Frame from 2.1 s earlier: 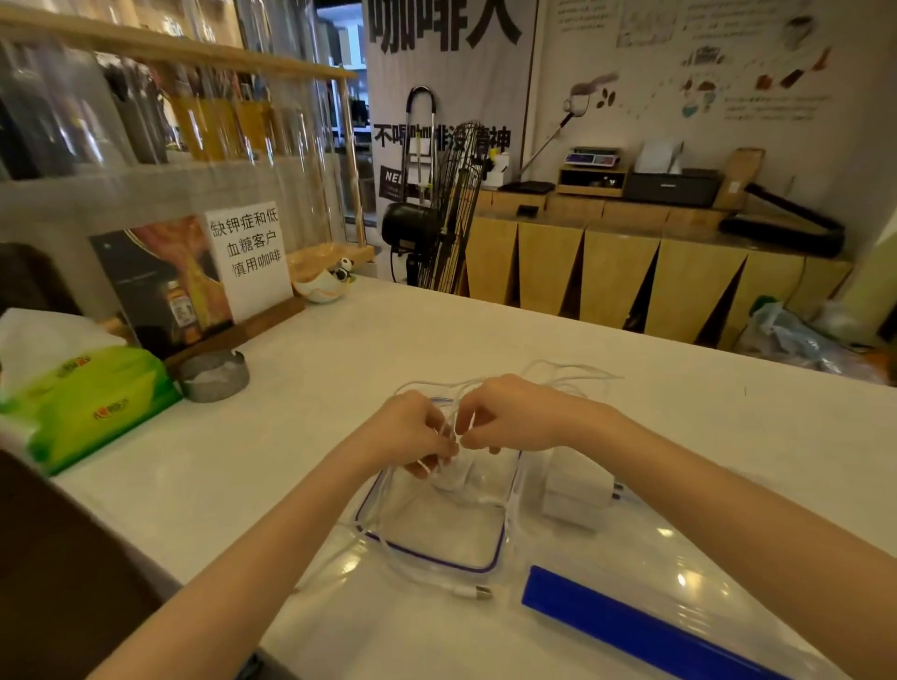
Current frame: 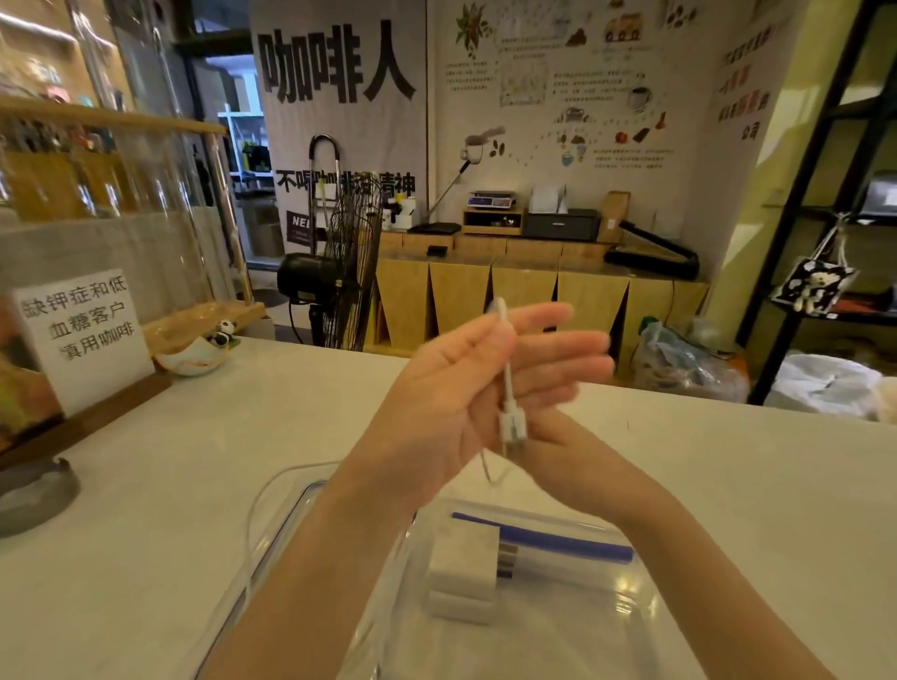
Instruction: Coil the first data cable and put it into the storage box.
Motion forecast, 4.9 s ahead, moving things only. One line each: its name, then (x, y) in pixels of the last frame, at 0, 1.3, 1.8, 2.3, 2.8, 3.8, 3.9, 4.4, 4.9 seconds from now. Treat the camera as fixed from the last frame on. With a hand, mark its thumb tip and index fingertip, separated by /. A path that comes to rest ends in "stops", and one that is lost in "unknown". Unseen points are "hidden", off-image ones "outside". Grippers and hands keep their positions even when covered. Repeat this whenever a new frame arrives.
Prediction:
white USB data cable: (500, 407) (485, 415) (436, 435) (524, 418) (477, 422) (429, 375) (425, 383) (478, 440) (485, 434)
left hand: (515, 327)/(579, 321) (451, 312)/(488, 321) (414, 323)/(448, 327) (487, 352)/(525, 431) (412, 297)/(459, 292) (379, 300)/(406, 285) (370, 302)/(399, 284) (506, 395)/(521, 443) (521, 365)/(547, 428)
right hand: (479, 429)/(462, 440) (486, 399)/(466, 410) (436, 461)/(421, 444) (544, 365)/(519, 348) (434, 459)/(430, 454) (448, 420)/(426, 416) (435, 431)/(408, 424) (492, 417)/(483, 447) (516, 385)/(500, 378)

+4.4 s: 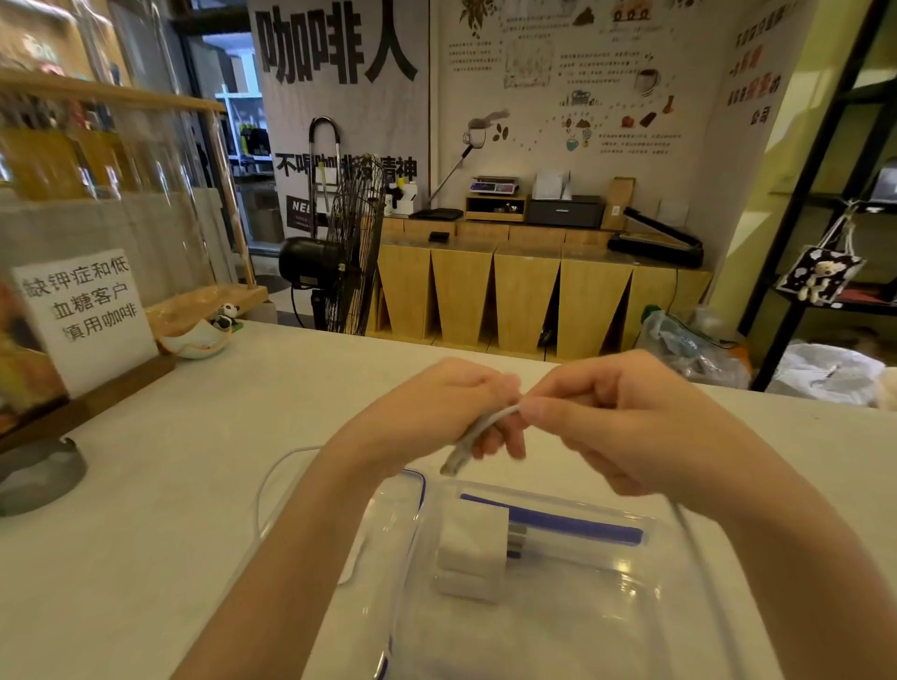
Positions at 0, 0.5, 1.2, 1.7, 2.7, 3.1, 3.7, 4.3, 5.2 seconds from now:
white USB data cable: (493, 418) (504, 409) (474, 347) (451, 383) (449, 344) (464, 359) (527, 401) (531, 376) (542, 364)
left hand: (518, 376)/(533, 423) (537, 343)/(566, 405) (450, 291)/(487, 293) (465, 324)/(493, 342) (427, 282)/(471, 285) (469, 311)/(508, 338) (527, 324)/(528, 418) (566, 369)/(561, 360) (535, 341)/(552, 382)
right hand: (507, 395)/(498, 425) (534, 362)/(517, 355) (479, 388)/(450, 399) (488, 432)/(452, 435) (484, 407)/(459, 373) (487, 429)/(465, 413) (558, 346)/(523, 344) (550, 333)/(540, 356) (570, 323)/(544, 359)

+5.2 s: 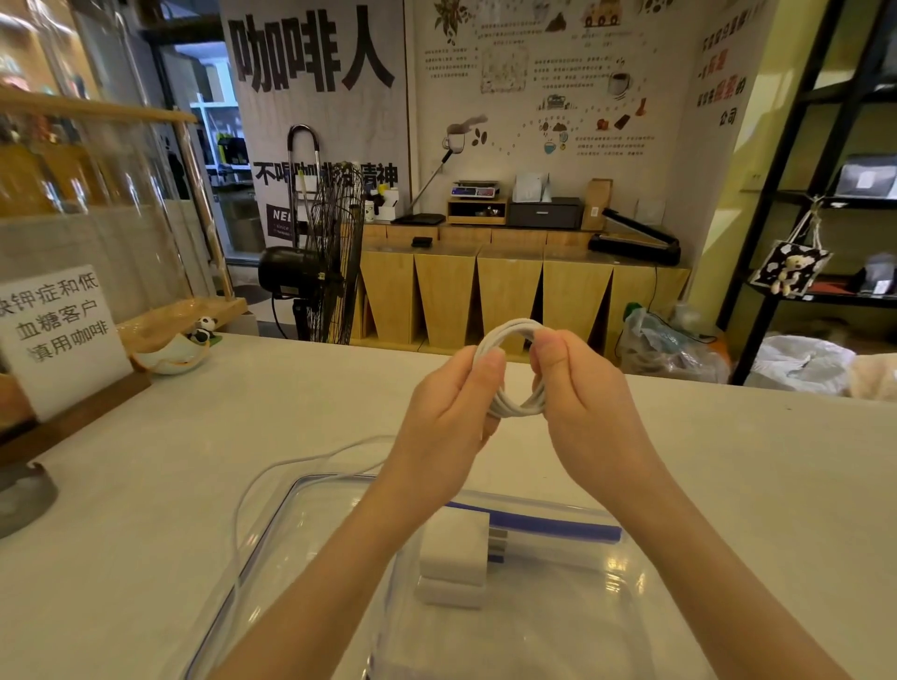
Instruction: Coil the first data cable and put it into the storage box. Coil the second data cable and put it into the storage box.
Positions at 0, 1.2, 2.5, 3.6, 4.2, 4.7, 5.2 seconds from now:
white USB data cable: (513, 369) (501, 362) (480, 332) (597, 549) (585, 587) (595, 600) (601, 603)
left hand: (504, 346)/(522, 386) (491, 343)/(495, 385) (451, 314)/(475, 348) (576, 544)/(565, 567) (569, 594)/(557, 594) (576, 569)/(563, 594) (461, 490)/(482, 489)
right hand: (539, 327)/(516, 363) (514, 340)/(501, 320) (520, 367)/(492, 384) (620, 570)/(610, 519) (623, 572)/(613, 581) (608, 533)/(599, 532) (469, 456)/(456, 445)

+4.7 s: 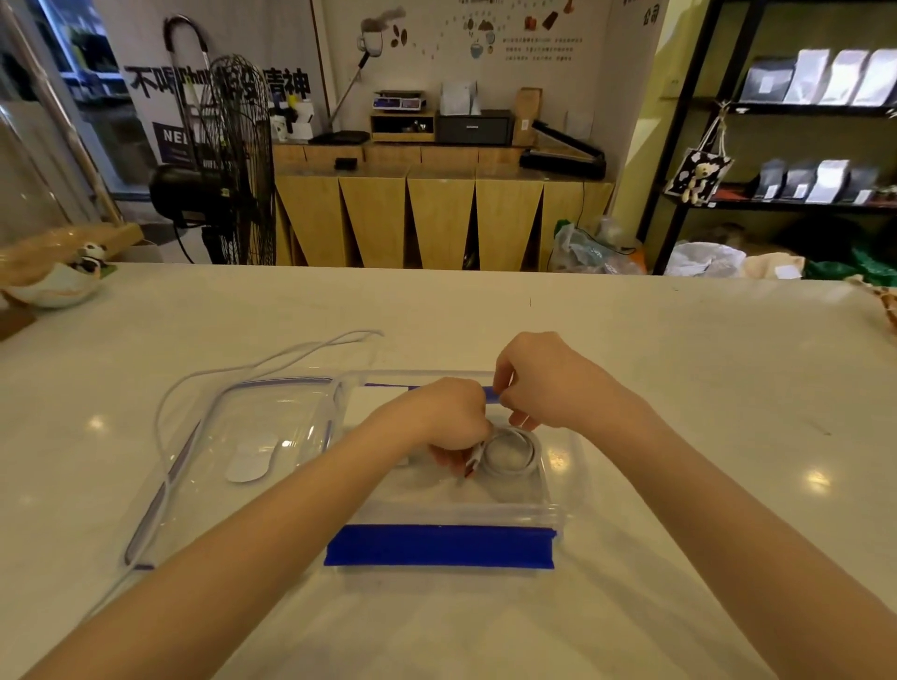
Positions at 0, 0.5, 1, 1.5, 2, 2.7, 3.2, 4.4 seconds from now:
white USB data cable: (185, 379) (185, 379) (212, 384) (240, 259) (294, 167) (356, 204) (263, 251) (352, 272)
left hand: (486, 423)/(476, 444) (370, 357)/(389, 353) (204, 415)/(213, 386) (212, 350)/(236, 369) (231, 237)/(254, 250) (355, 204)/(391, 226) (226, 153)/(270, 142) (315, 165)/(371, 176)
right hand: (510, 386)/(504, 390) (381, 334)/(369, 327) (261, 366)/(251, 350) (278, 230)/(281, 236) (364, 201)/(360, 182) (345, 153)/(312, 123) (251, 315)/(216, 293) (359, 270)/(331, 266)

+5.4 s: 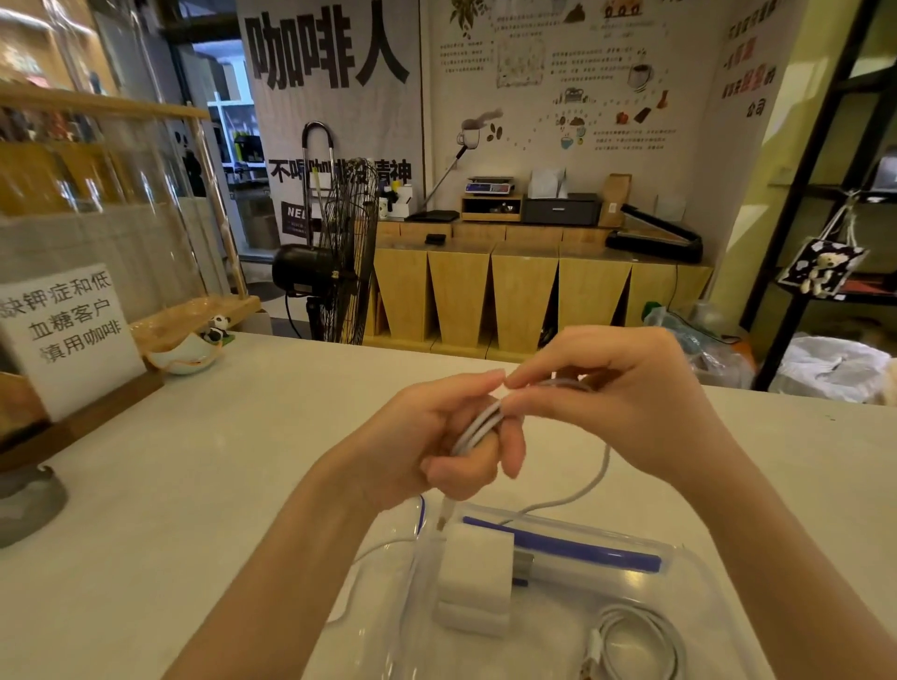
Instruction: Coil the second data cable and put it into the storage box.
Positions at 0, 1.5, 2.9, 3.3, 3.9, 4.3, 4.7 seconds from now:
white USB data cable: (498, 416) (454, 440) (343, 370) (378, 392) (372, 334) (357, 358) (421, 397)
left hand: (510, 369)/(522, 464) (473, 399)/(462, 472) (349, 286)/(393, 325) (400, 341)/(425, 434) (334, 263)/(368, 266) (315, 273)/(382, 294) (434, 321)/(472, 425)
right hand: (511, 395)/(494, 373) (476, 414)/(455, 407) (336, 409)/(308, 424) (425, 340)/(399, 371) (399, 366)/(365, 385) (372, 422)/(359, 428) (389, 399)/(382, 394)

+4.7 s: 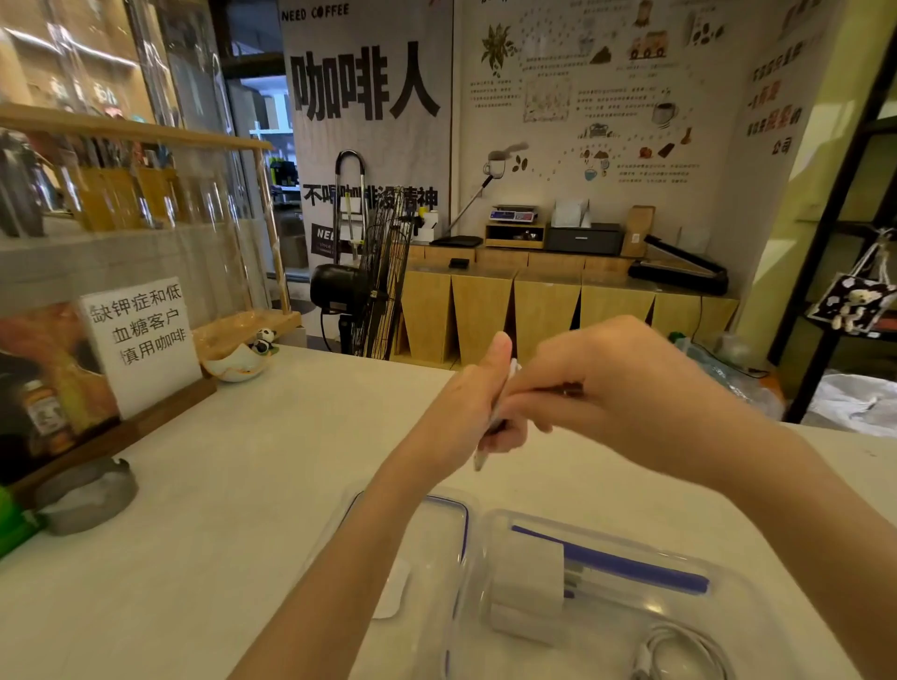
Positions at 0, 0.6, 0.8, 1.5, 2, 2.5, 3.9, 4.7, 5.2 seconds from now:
white USB data cable: (500, 404) (528, 411) (529, 419) (584, 411) (586, 438) (602, 440) (574, 393) (584, 603) (574, 679)
left hand: (508, 337)/(540, 434) (538, 330)/(541, 397) (546, 340)/(542, 394) (559, 361)/(581, 415) (587, 408)/(574, 437) (590, 389)/(612, 437) (554, 349)/(576, 412) (584, 538)/(574, 607) (570, 611)/(535, 645)
right hand: (486, 402)/(468, 399) (556, 364)/(512, 377) (558, 377)/(523, 416) (600, 376)/(592, 410) (640, 367)/(627, 411) (588, 397)/(564, 385) (619, 357)/(633, 433) (619, 591)/(605, 617) (597, 654)/(597, 658)

